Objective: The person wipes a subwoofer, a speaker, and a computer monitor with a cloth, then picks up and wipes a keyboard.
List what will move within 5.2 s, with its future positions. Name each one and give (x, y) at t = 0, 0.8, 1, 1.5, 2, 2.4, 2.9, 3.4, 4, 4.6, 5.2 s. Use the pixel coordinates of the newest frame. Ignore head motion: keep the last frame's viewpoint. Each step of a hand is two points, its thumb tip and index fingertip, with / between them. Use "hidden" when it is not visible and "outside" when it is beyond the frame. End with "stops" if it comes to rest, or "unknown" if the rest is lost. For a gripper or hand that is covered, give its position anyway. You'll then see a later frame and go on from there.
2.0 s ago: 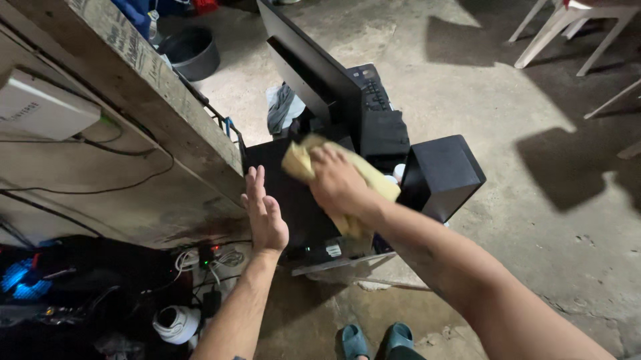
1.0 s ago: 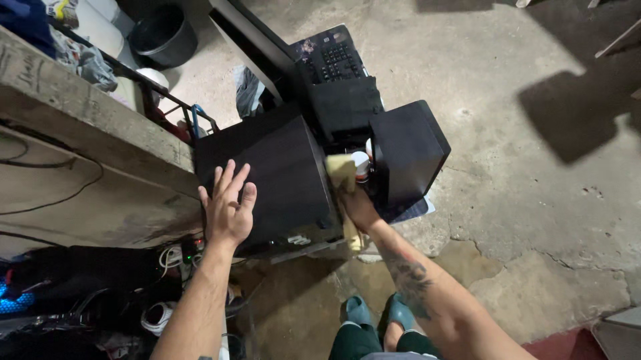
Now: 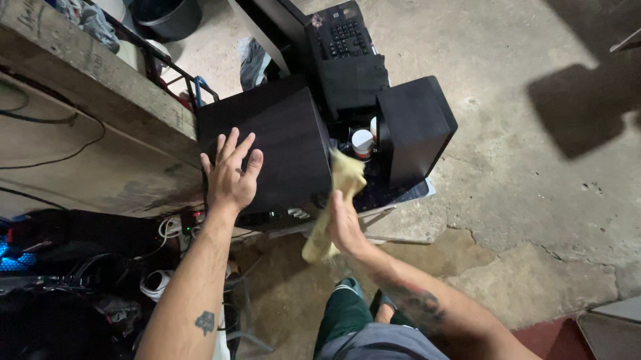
yellow cleaning cloth: (339, 195) (333, 188) (340, 209) (309, 207) (317, 197) (271, 228) (256, 227) (274, 219) (280, 218) (255, 224) (241, 237)
left hand: (262, 152)/(253, 135) (257, 153)/(249, 134) (264, 159)/(253, 135) (259, 163)/(249, 135) (255, 157)/(251, 137) (246, 149)/(255, 146) (249, 153)/(256, 145) stops
right hand: (340, 195)/(331, 184) (297, 214)/(327, 193) (309, 226)/(317, 203) (275, 216)/(278, 211) (278, 215)/(292, 190) (245, 243)/(251, 220) (241, 220)/(250, 212) (249, 225)/(257, 215) (260, 225)/(267, 215) (252, 228)/(256, 218) (249, 222)/(251, 215)

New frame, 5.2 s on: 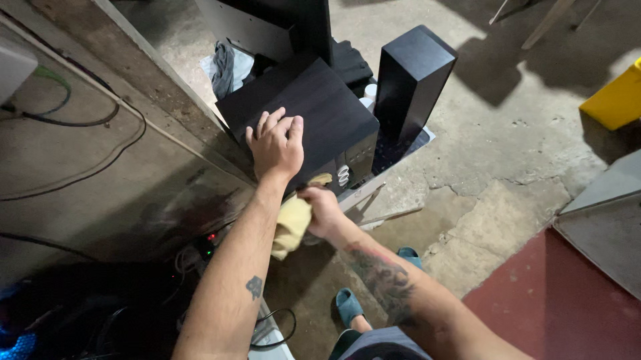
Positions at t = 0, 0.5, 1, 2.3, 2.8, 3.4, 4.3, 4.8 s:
yellow cleaning cloth: (292, 220) (295, 221) (343, 227) (319, 199) (321, 198) (326, 195) (317, 199) (299, 226)
left hand: (299, 119)/(297, 119) (299, 122)/(296, 120) (299, 120)/(297, 118) (285, 117)/(292, 123) (290, 117)/(297, 122) (292, 117)/(298, 119) stops
right hand: (296, 201)/(294, 197) (297, 196)/(293, 191) (339, 239)/(329, 228) (311, 227)/(308, 191) (302, 214)/(302, 184) (311, 220)/(310, 211) (293, 213)/(302, 202) (295, 201)/(291, 201)

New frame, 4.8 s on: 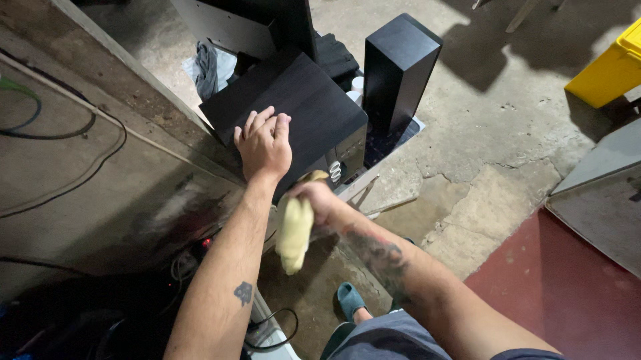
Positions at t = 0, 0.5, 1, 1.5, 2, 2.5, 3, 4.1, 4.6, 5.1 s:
yellow cleaning cloth: (295, 225) (319, 219) (335, 188) (305, 219) (291, 218) (325, 208) (322, 214) (304, 224) (312, 217) (319, 213)
right hand: (290, 200)/(286, 200) (290, 200)/(295, 200) (301, 201)/(298, 195) (293, 197)/(290, 193) (288, 191)/(281, 189) (317, 234)/(305, 208) (315, 207)/(307, 209) (333, 194)/(316, 197) (336, 187)/(328, 195) (341, 179)/(333, 182)

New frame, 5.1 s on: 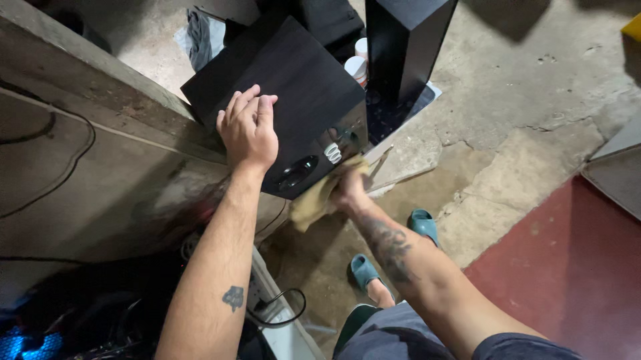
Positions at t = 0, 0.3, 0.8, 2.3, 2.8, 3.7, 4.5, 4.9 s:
yellow cleaning cloth: (320, 196) (348, 198) (357, 141) (241, 65) (242, 53) (232, 66) (252, 35) (256, 32)
left hand: (265, 98)/(275, 97) (265, 99)/(275, 99) (264, 98)/(273, 98) (236, 95)/(224, 90) (236, 99)/(226, 99) stops
right hand: (344, 159)/(334, 162) (355, 177)/(353, 179) (335, 161)/(332, 166) (218, 82)/(210, 86) (232, 84)/(233, 88) (228, 88)/(233, 91) (228, 62)/(237, 61) (232, 66)/(241, 66)

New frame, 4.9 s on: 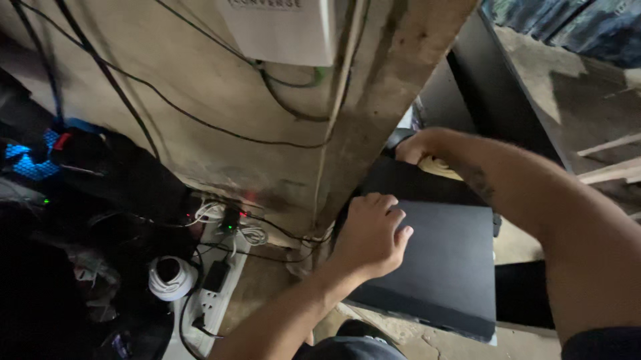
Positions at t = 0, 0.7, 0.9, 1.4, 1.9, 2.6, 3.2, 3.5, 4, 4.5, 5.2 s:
yellow cleaning cloth: (438, 166) (421, 187) (437, 192) (440, 264) (393, 276) (363, 228) (368, 222) (361, 193) (374, 199) (332, 226) (357, 203)
left hand: (410, 232)/(401, 218) (410, 225)/(404, 208) (420, 240)/(410, 197) (444, 288)/(429, 253) (383, 327)/(370, 311) (381, 244)/(370, 188) (359, 262)/(357, 214) (357, 225)/(359, 203) (374, 222)/(363, 191) (328, 257)/(336, 245) (353, 227)/(359, 232)
right hand: (397, 161)/(399, 165) (388, 147)/(386, 147) (404, 218)/(408, 213) (396, 300)/(385, 285) (425, 306)/(417, 294) (378, 210)/(377, 194) (385, 241)/(405, 209) (380, 192)/(396, 179) (389, 246)/(401, 213) (389, 236)/(406, 205) (389, 236)/(408, 205)

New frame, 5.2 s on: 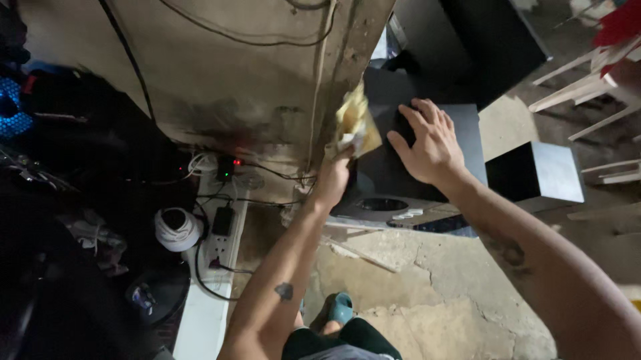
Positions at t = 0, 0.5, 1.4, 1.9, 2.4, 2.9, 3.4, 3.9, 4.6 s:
yellow cleaning cloth: (353, 125) (322, 175) (362, 155) (353, 157) (347, 156) (343, 153) (350, 158) (350, 159) (311, 177)
left hand: (352, 148)/(358, 154) (325, 201)/(331, 204) (375, 182)/(365, 167) (365, 176)/(357, 170) (359, 176)/(350, 170) (352, 170)/(343, 170) (357, 175)/(350, 169) (361, 181)/(353, 173) (319, 190)/(323, 186)

